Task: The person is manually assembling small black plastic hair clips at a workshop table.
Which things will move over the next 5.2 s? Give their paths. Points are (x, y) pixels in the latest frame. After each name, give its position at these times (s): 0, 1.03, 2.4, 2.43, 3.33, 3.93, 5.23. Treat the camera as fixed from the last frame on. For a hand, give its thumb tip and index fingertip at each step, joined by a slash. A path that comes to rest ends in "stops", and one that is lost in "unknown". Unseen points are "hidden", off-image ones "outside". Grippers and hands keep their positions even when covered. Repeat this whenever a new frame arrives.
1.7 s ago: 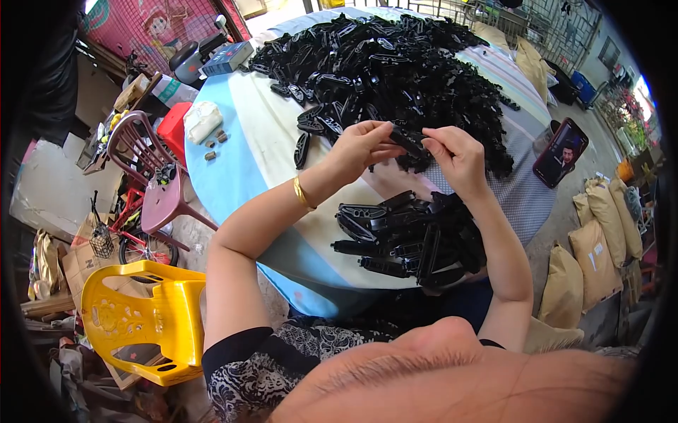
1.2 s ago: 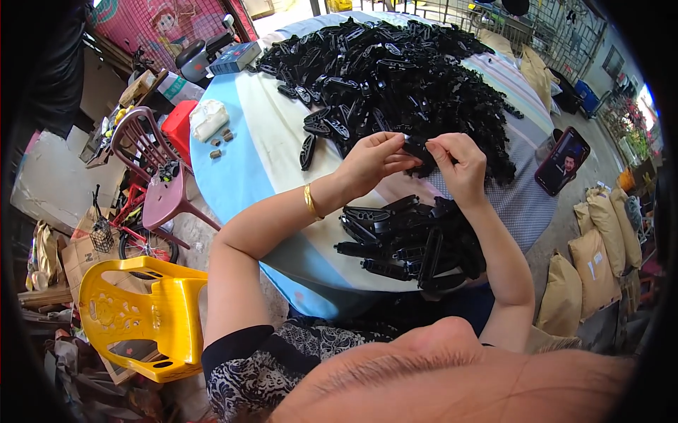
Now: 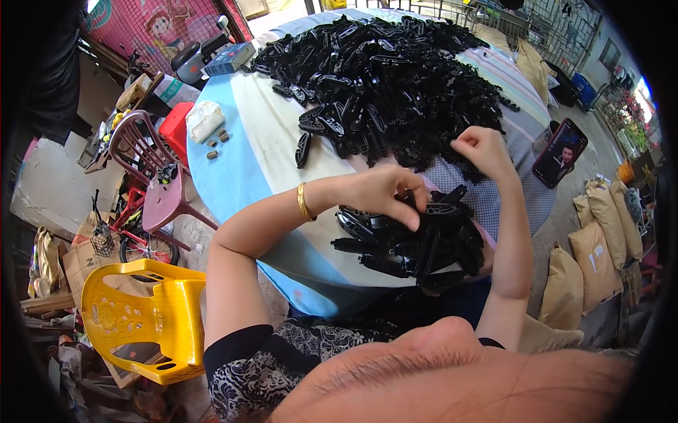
black plastic hair clip: hidden (400, 133) (407, 156) (408, 163) hidden hidden hidden
left hand: (416, 221)/(420, 204) (391, 120)/(399, 121) (401, 166)/(409, 146) (401, 174)/(410, 155) (372, 127)/(382, 118) (411, 149)/(411, 136) (387, 163)/(400, 149)
right hand: (453, 144)/(458, 144) (433, 142)/(440, 134) (425, 157)/(422, 144) (423, 161)/(421, 145) (429, 144)/(432, 135) (423, 144)/(425, 138) (415, 167)/(413, 161)

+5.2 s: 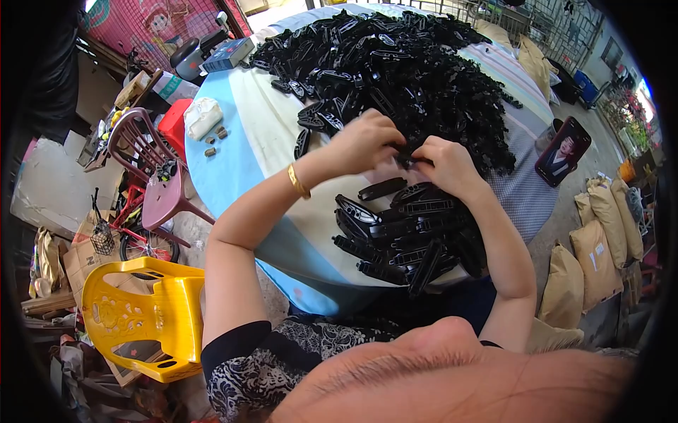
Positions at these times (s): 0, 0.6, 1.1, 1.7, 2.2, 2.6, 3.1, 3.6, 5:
black plastic hair clip: (400, 151) (403, 124) (401, 137) (407, 150) (411, 172) hidden hidden hidden hidden
left hand: (388, 160)/(401, 146) (396, 131)/(403, 118) (394, 126)/(410, 127) (401, 153)/(407, 151) (400, 187)/(417, 168) (380, 123)/(362, 103) (388, 128)/(390, 119) (399, 148)/(402, 136) (396, 267)/(426, 239)
right hand: (416, 164)/(415, 158) (431, 136)/(432, 131) (429, 139)/(430, 135) (420, 159)/(418, 149) (423, 152)/(416, 146) (412, 166)/(413, 161) (417, 151)/(423, 140) (421, 148)/(422, 145) (399, 169)/(395, 157)

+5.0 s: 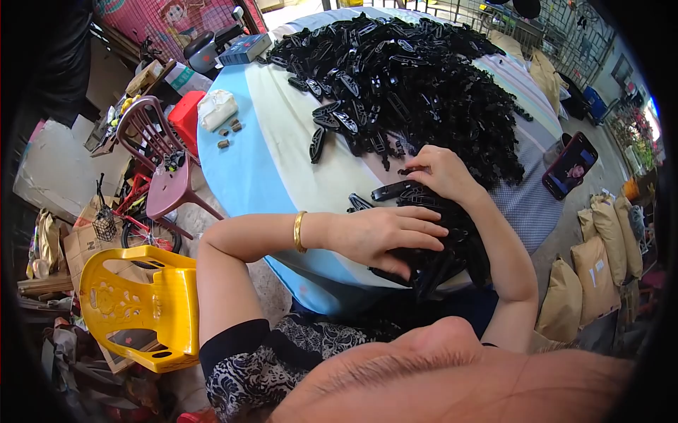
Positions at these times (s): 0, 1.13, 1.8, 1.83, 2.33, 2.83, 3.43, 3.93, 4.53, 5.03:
black plastic hair clip: hidden (412, 143) (426, 150) (426, 148) hidden hidden hidden hidden hidden hidden
black plastic hair clip: hidden hidden hidden hidden hidden (408, 133) (415, 145) (418, 145) (407, 164) (407, 164)
small black toothed clip insert: (408, 170) (428, 148) hidden hidden hidden hidden hidden hidden hidden hidden
left hand: (405, 269)/(436, 243) (413, 155)/(417, 140) (417, 157)/(420, 138) (418, 155)/(421, 135) (399, 135)/(384, 117) (412, 148)/(411, 123) (420, 149)/(420, 136) (422, 158)/(424, 140) (353, 151)/(362, 131) (377, 147)/(374, 135)
right hand: (411, 173)/(408, 161) (435, 153)/(434, 149) (427, 160)/(428, 145) (428, 159)/(428, 144) (431, 173)/(437, 167) (434, 149)/(438, 147) (432, 160)/(431, 157) (429, 160)/(426, 148) (428, 159)/(433, 154) (454, 132)/(450, 124)

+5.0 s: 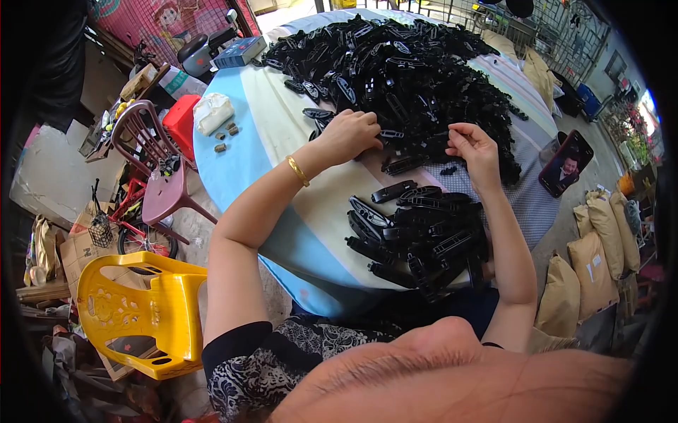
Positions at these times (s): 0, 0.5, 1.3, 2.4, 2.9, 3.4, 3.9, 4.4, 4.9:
black plastic hair clip: hidden (421, 145) (408, 133) (421, 159) hidden hidden hidden hidden hidden
black plastic hair clip: hidden hidden hidden (396, 137) (405, 137) (416, 135) (421, 146) (416, 143) hidden
left hand: (375, 148)/(372, 137) (411, 151)/(409, 141) (402, 130)/(409, 121) (412, 173)/(423, 151) (401, 152)/(403, 132) (411, 145)/(406, 121) (417, 155)/(414, 137) (419, 155)/(414, 135) (431, 194)/(434, 175)
right hand: (451, 133)/(448, 125) (440, 143)/(442, 136) (429, 153)/(430, 144) (426, 166)/(424, 149) (449, 172)/(448, 166) (432, 152)/(444, 148) (437, 155)/(437, 151) (421, 164)/(420, 149) (445, 166)/(444, 159)

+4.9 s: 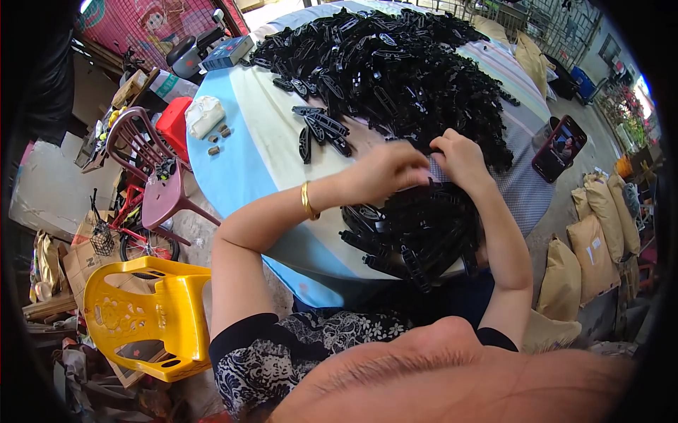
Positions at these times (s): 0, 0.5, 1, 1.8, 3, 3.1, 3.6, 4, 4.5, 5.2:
black plastic hair clip: hidden hidden hidden (341, 124) (407, 141) (406, 141) (404, 140) (402, 140) (393, 132) (382, 191)
left hand: (421, 185)/(423, 166) (403, 151)/(407, 131) (406, 149)/(411, 138) (325, 138)/(341, 120) (395, 138)/(402, 126) (394, 139)/(402, 127) (402, 147)/(402, 131) (400, 144)/(401, 129) (393, 154)/(390, 119) (377, 151)/(382, 139)
right hand: (436, 155)/(434, 149) (422, 144)/(431, 136) (430, 136)/(430, 129) (404, 183)/(397, 179) (425, 143)/(425, 139) (424, 144)/(424, 140) (420, 151)/(420, 144) (413, 153)/(413, 138) (426, 137)/(422, 118) (426, 148)/(426, 144)

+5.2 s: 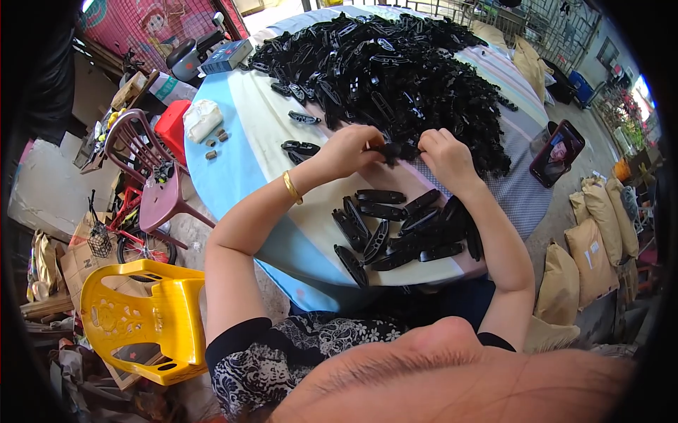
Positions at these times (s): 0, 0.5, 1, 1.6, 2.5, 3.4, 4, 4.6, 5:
black plastic hair clip: (388, 151) (399, 137) (397, 141) (405, 149) (375, 187) stops
black plastic hair clip: (300, 148) (300, 148) (300, 148) (300, 148) (305, 149) (393, 137) (397, 145) (402, 157) (402, 162)
left hand: (375, 157)/(379, 145) (394, 148)/(400, 137) (395, 149)/(401, 135) (397, 147)/(400, 137) (302, 168)/(310, 138) (396, 144)/(391, 134) (398, 137)/(395, 137) (398, 160)/(402, 160) (396, 178)/(401, 160)
right hand: (424, 154)/(423, 149) (417, 144)/(418, 137) (412, 148)/(416, 144) (410, 154)/(411, 144) (397, 170)/(394, 165) (432, 130)/(430, 121) (420, 145)/(420, 139) (415, 163)/(411, 153) (411, 169)/(409, 158)

